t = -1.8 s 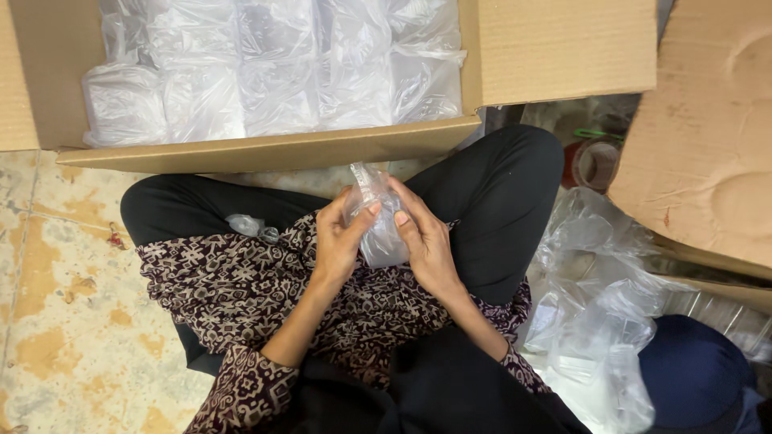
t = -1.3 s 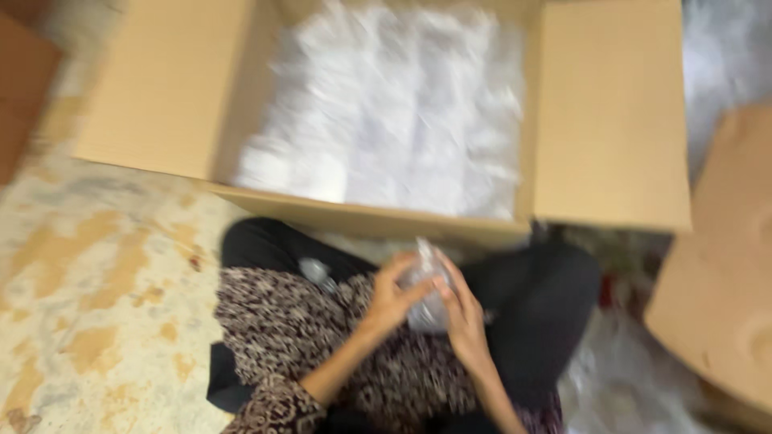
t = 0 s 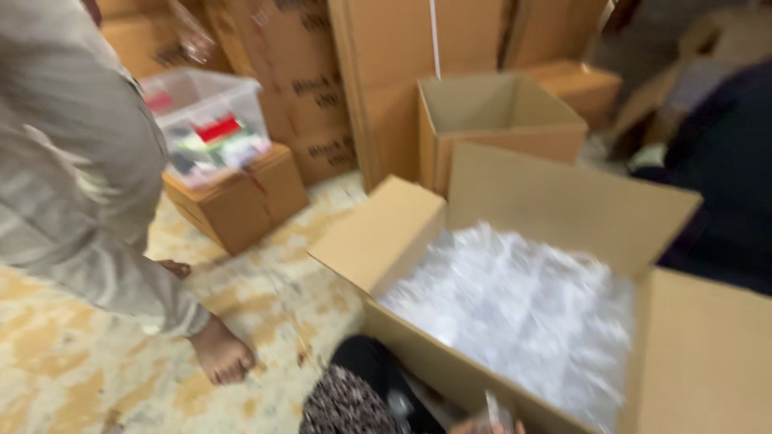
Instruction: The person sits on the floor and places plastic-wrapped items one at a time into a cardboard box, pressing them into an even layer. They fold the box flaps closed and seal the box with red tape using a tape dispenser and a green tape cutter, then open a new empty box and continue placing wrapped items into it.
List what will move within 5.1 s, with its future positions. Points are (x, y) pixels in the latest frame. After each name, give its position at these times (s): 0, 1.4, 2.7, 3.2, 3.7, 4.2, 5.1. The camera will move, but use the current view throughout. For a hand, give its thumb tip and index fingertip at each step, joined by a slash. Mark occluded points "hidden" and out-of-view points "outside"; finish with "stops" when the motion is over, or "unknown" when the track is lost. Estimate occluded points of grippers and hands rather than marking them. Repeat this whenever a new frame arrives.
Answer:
large open cardboard box: (513, 307) (513, 307) (485, 322) (504, 312) stops
plastic-wrapped clear item: (495, 420) (429, 285) (422, 289) stops
plastic-wrapped clear item: hidden hidden outside (753, 379) (471, 227) (453, 250) (442, 260)
plastic-wrapped clear item: hidden hidden hidden hidden outside (499, 220) (453, 240)
left hand: (504, 412)/(508, 409) (433, 320)/(437, 316) outside/(739, 395) (741, 417)/(732, 370) (468, 232)/(453, 216) (467, 269)/(461, 251) (476, 296)/(470, 275)
right hand: (479, 407)/(490, 386) (429, 279)/(434, 270) outside outside outside (518, 232)/(530, 205) (460, 243)/(464, 232)

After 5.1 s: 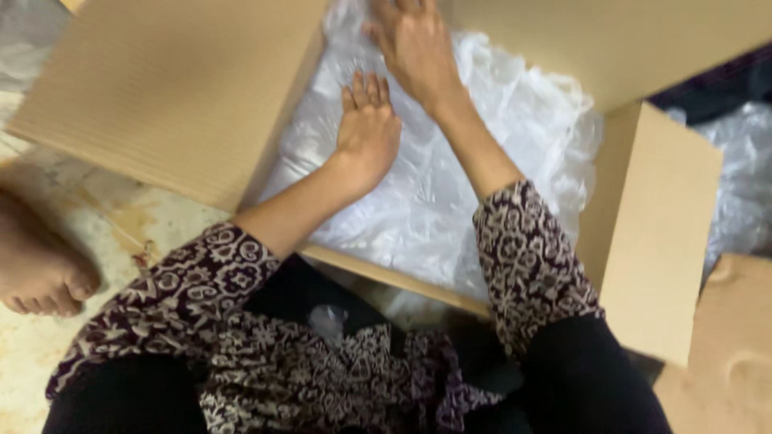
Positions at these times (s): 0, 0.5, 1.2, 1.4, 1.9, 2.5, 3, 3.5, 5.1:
large open cardboard box: (434, 157) (434, 157) (434, 157) (434, 157) (434, 157) (434, 157) (434, 157) (394, 173) (460, 198)
left hand: (388, 122)/(380, 86) (397, 141)/(389, 105) (385, 148)/(392, 122) (380, 95)/(375, 43) (386, 132)/(376, 73) (387, 248)/(405, 175) (464, 271)/(477, 236) (553, 289)/(543, 265) (533, 302)/(528, 240)

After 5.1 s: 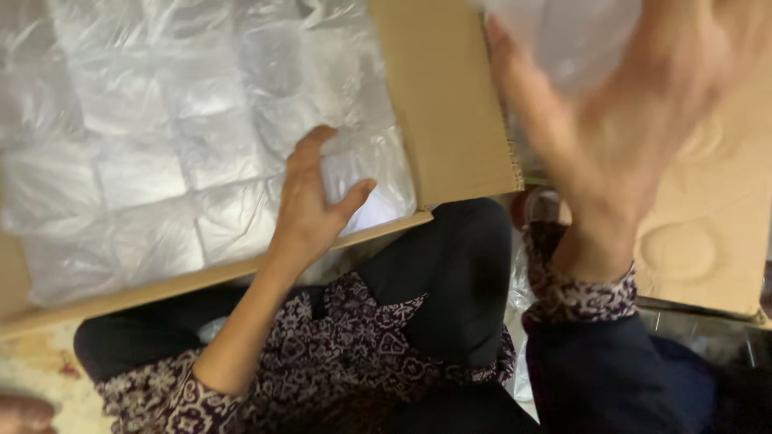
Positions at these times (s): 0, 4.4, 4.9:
large open cardboard box: (211, 133) (214, 129) (223, 121)
plastic-wrapped clear item: (567, 39) (351, 90) (351, 90)
plastic-wrapped clear item: hidden (450, 60) (473, 87)
left hand: (377, 181)/(334, 123) (385, 22)/outside (453, 132)/(487, 21)
right hand: (528, 77)/outside (436, 82)/(443, 33) (487, 46)/(485, 3)

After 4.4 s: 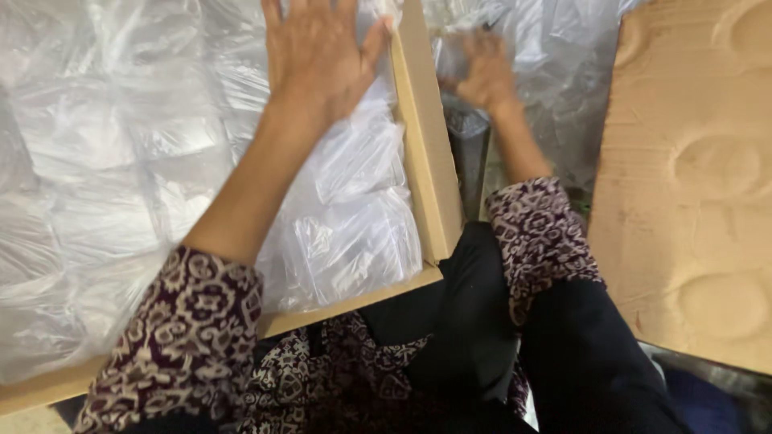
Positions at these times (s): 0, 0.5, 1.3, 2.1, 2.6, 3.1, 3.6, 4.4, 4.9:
plastic-wrapped clear item: (461, 60) (488, 113) (274, 250) (266, 267) (287, 266) stops
plastic-wrapped clear item: hidden hidden (429, 30) (328, 48) stops
plastic-wrapped clear item: hidden hidden hidden (561, 9) (558, 11) (536, 61) (225, 142) hidden hidden
left hand: (386, 25)/outside (464, 152)/(507, 29) (260, 220)/(247, 204) (326, 237)/(299, 213) (440, 144)/(438, 47) (510, 87)/(516, 23) (209, 107)/(175, 72) (315, 167)/(245, 130) (321, 155)/(257, 105)
right hand: (444, 81)/(453, 24) (505, 55)/outside outside (536, 19)/outside outside unknown

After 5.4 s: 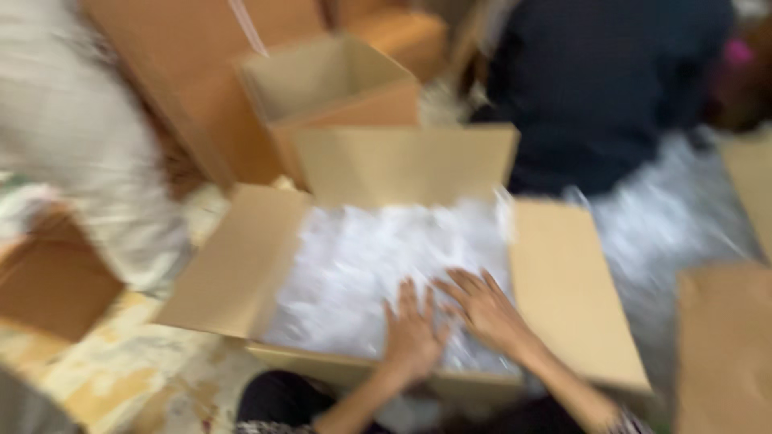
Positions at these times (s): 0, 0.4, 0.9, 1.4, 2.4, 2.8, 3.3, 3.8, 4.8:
plastic-wrapped clear item: hidden hidden (639, 247) (594, 263) (474, 234) (433, 225) (434, 216) stops
plastic-wrapped clear item: hidden hidden hidden hidden hidden hidden (602, 286) (569, 335) (370, 334)
left hand: (449, 325)/(424, 287) (530, 308)/(531, 288) (541, 323)/(513, 326) (561, 263)/(552, 239) unknown
right hand: (445, 312)/(437, 281) (591, 267)/(584, 254) (608, 245)/(654, 224) (587, 284)/(632, 242) (585, 277)/(597, 262) (594, 293)/(619, 268) (593, 291)/(627, 269) (582, 262)/(581, 253) (552, 247)/(573, 194)

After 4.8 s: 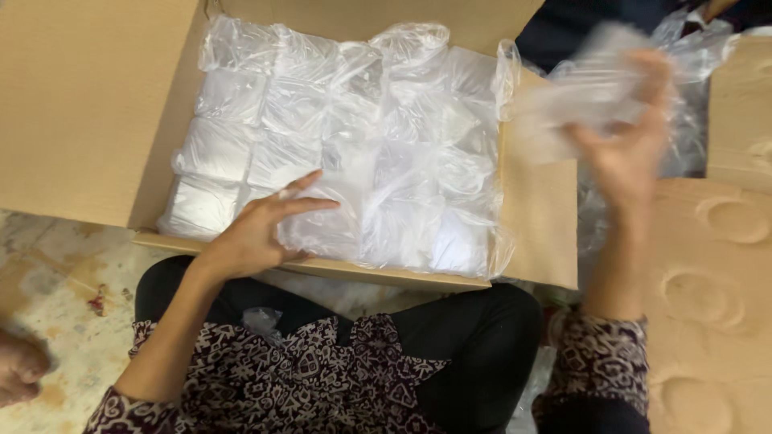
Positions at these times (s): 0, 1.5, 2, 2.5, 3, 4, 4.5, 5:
large open cardboard box: (344, 151) (364, 157) (343, 160) stops
plastic-wrapped clear item: (587, 96) (342, 164) (342, 164) (342, 164) (342, 164) (342, 164) (342, 164) hidden
plastic-wrapped clear item: hidden hidden (572, 167) (584, 174) (279, 63) (355, 110) stops
left hand: (315, 251)/(337, 201) (502, 189)/(521, 148) (520, 206)/(551, 131) (543, 214)/(569, 159) (243, 70)/(209, 34) (365, 101)/(338, 51) (368, 107)/(346, 61) (357, 132)/(352, 94)

